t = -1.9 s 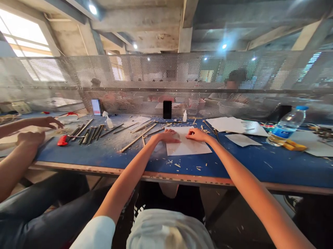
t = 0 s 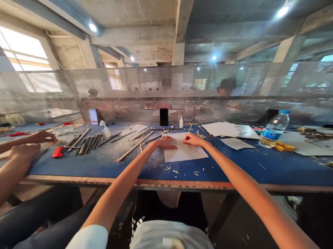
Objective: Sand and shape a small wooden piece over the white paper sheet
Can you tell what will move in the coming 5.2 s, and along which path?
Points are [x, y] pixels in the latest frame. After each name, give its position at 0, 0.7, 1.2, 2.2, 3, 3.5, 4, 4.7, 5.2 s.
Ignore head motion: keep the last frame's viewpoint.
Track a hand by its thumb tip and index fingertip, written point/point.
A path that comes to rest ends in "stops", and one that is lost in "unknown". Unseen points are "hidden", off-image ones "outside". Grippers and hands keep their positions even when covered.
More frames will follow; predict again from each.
small wooden piece: [184, 141] [185, 143] [185, 144] [183, 145] [184, 143] [184, 146] [183, 146] stops

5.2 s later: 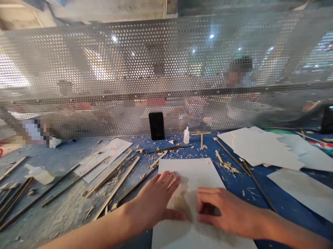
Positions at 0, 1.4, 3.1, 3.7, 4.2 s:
small wooden piece: [199, 214] [195, 204] [194, 203] [201, 207] [199, 210]
left hand: [187, 221]/[181, 181] [162, 140]/[161, 136] [186, 239]/[188, 181] unknown

